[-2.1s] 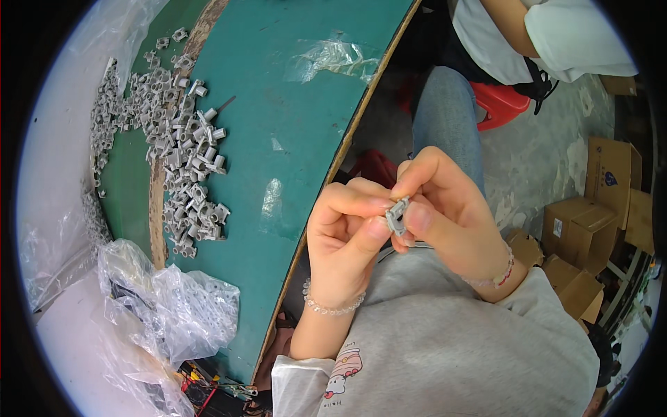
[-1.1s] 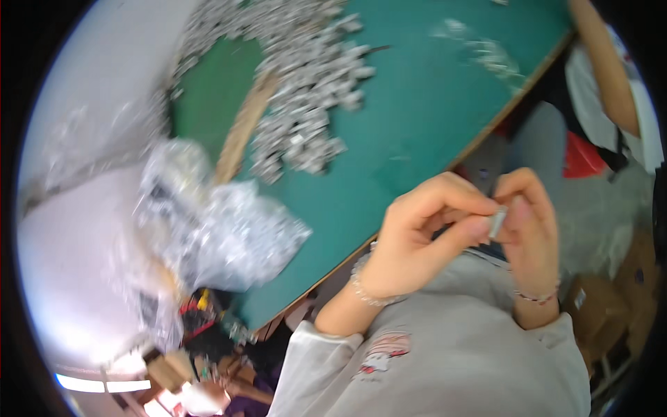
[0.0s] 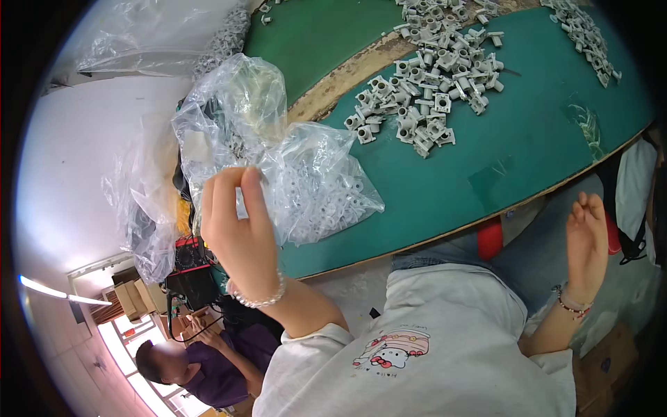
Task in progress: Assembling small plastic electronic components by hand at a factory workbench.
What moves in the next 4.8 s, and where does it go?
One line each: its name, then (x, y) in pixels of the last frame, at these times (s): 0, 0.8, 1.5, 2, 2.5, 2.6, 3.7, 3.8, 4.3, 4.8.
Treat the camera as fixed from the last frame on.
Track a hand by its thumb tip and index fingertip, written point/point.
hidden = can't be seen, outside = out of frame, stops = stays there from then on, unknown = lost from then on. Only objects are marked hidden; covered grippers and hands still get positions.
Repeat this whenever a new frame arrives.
grey plastic socket housing: hidden hidden (379, 144) (512, 231) (522, 236) (523, 238) (501, 240) (503, 241) (490, 229) (482, 225)
left hand: (252, 173)/(253, 176) (335, 128)/(329, 109) (374, 151)/(364, 144) (496, 219)/(503, 211) (505, 230)/(512, 218) (506, 230)/(513, 219) (481, 219)/(497, 222) (484, 221)/(498, 223) (470, 211)/(485, 217) (459, 203)/(478, 208)
right hand: (591, 214)/(588, 197) (606, 216)/(600, 205) (569, 237)/(564, 228) (519, 242)/(528, 231) (529, 243)/(537, 214) (528, 246)/(534, 213) (501, 255)/(516, 231) (505, 246)/(516, 230) (492, 239)/(506, 216) (496, 237)/(496, 212)

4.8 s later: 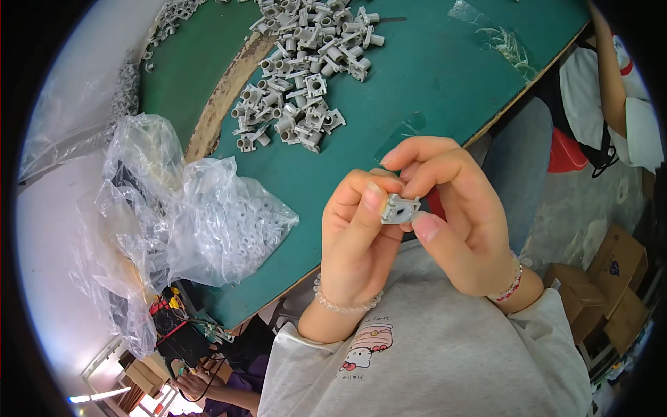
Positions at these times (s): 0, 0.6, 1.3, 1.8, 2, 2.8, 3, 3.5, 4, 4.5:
grey plastic socket housing: (399, 210) (365, 200) hidden hidden hidden hidden hidden hidden hidden hidden
clear bag of pale blue inserts: (238, 224) (238, 224) (238, 224) (205, 259) (217, 183) (478, 19) (484, 30) (486, 20) stops
left hand: (359, 195)/(388, 190) (334, 188)/(356, 183) (134, 222)/(124, 217) (123, 298)/(111, 285) (128, 290)/(116, 276) (307, 164)/(307, 141) (318, 149)/(316, 130) (312, 135)/(310, 121) (325, 132)/(310, 111) (388, 153)/(362, 145)
right hand: (424, 215)/(410, 189) (399, 200)/(376, 183) (254, 262)/(190, 230) (245, 264)/(230, 263) (318, 147)/(355, 138) (500, 73)/(499, 60) (511, 51)/(509, 40) (462, 18)/(461, 8) (512, 24)/(502, 0) (444, 165)/(432, 143)

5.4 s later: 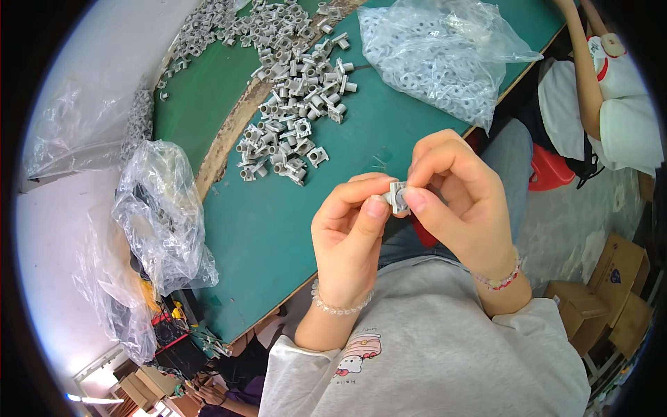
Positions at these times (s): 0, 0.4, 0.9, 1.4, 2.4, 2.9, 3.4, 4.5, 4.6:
grey plastic socket housing: (317, 156) (317, 156) (317, 156) (317, 156) (317, 156) (317, 156) (315, 159) (336, 194) (336, 194)
small pale blue insert: hidden hidden hidden hidden hidden hidden (425, 35) (340, 195) (340, 195)
left hand: (376, 203)/(384, 181) (379, 202)/(390, 184) (370, 191)/(383, 177) (372, 189)/(382, 177) (298, 166)/(283, 147) (315, 172)/(302, 153) (310, 170)/(305, 161) (338, 199)/(318, 193) (338, 199)/(318, 193)
right hand: (409, 198)/(414, 185) (414, 200)/(413, 180) (397, 192)/(401, 183) (400, 185)/(404, 180) (437, 56)/(438, 47) (433, 43)/(438, 41) (437, 42)/(438, 34) (339, 197)/(338, 172) (338, 196)/(336, 168)

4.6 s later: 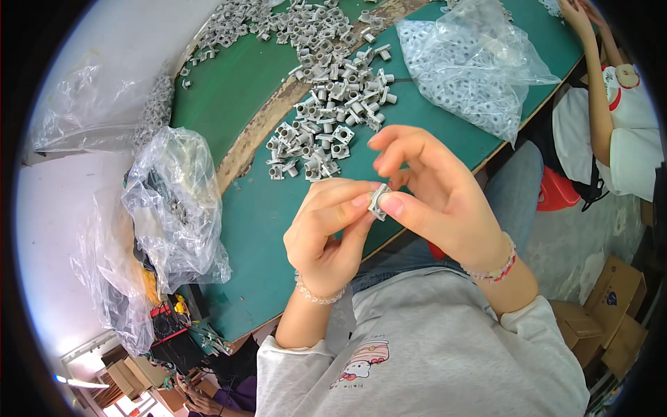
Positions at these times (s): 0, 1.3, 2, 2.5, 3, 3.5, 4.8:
grey plastic socket housing: (379, 201) (387, 210) (149, 221) hidden hidden hidden hidden
grey plastic socket housing: hidden hidden hidden hidden hidden (380, 163) (403, 187)
small pale blue insert: hidden hidden hidden hidden hidden (439, 134) (406, 187)
left hand: (375, 206)/(362, 198) (379, 207)/(370, 206) (138, 235)/(124, 230) (353, 164)/(351, 149) (354, 155)/(336, 132) (382, 172)/(380, 142) (402, 202)/(380, 157)
right hand: (386, 203)/(386, 176) (400, 222)/(390, 203) (495, 57)/(498, 53) (471, 84)/(467, 71) (468, 70)/(470, 68) (446, 142)/(443, 128) (415, 204)/(413, 184)

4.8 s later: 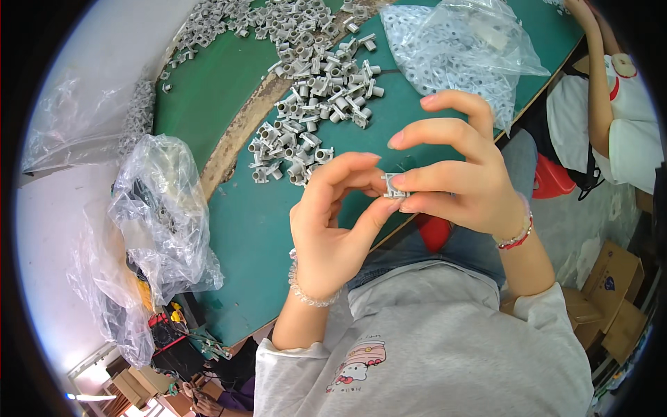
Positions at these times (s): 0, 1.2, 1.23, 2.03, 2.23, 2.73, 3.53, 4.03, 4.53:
grey plastic socket housing: hidden hidden hidden hidden hidden (320, 177) (362, 201) (366, 216) (372, 234)
small pale blue insert: hidden hidden hidden hidden hidden (465, 52) (361, 198) (364, 215) (369, 233)
left hand: (393, 202)/(368, 155) (227, 184)/(215, 168) (249, 180)/(238, 163) (316, 178)/(310, 165) (312, 176)/(309, 166) (319, 194)/(307, 173) (369, 215)/(350, 188) (373, 232)/(346, 205) (373, 257)/(350, 222)
right hand: (407, 204)/(404, 184) (476, 56)/(471, 44) (475, 57)/(471, 46) (457, 55)/(457, 42) (461, 56)/(460, 44) (479, 55)/(481, 46) (388, 201)/(377, 200) (396, 215)/(385, 216) (396, 229)/(387, 238)

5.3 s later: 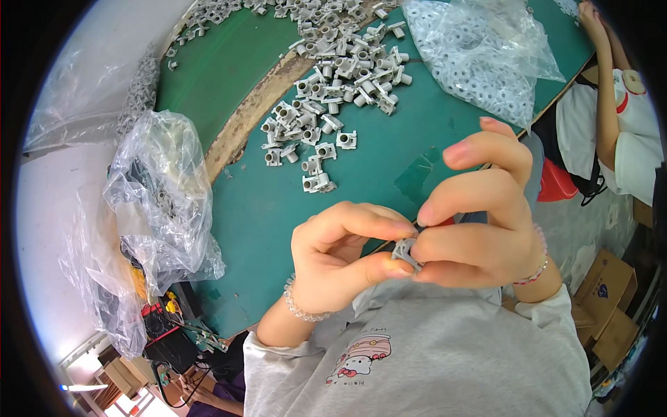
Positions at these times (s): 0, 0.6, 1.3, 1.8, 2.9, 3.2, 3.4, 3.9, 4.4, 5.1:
grey plastic socket housing: (316, 183) (316, 183) (316, 183) (316, 183) (316, 183) (315, 178) (322, 185) (345, 194) (355, 199) (358, 193)
small pale blue insert: hidden hidden hidden hidden hidden (521, 71) (462, 130) (399, 214) (373, 196) (365, 197)
left hand: (407, 277)/(398, 233) (408, 286)/(393, 220) (403, 293)/(386, 232) (400, 288)/(383, 235) (295, 166)/(290, 158) (313, 188)/(305, 170) (319, 211)/(319, 185) (351, 200)/(346, 184) (348, 204)/(358, 169) (355, 215)/(349, 190)
right hand: (413, 275)/(427, 254) (416, 279)/(428, 259) (413, 271)/(422, 267) (424, 275)/(436, 260) (490, 43)/(491, 37) (526, 73)/(528, 66) (468, 138)/(473, 132) (402, 211)/(398, 198) (381, 199)/(380, 185) (370, 199)/(376, 185)

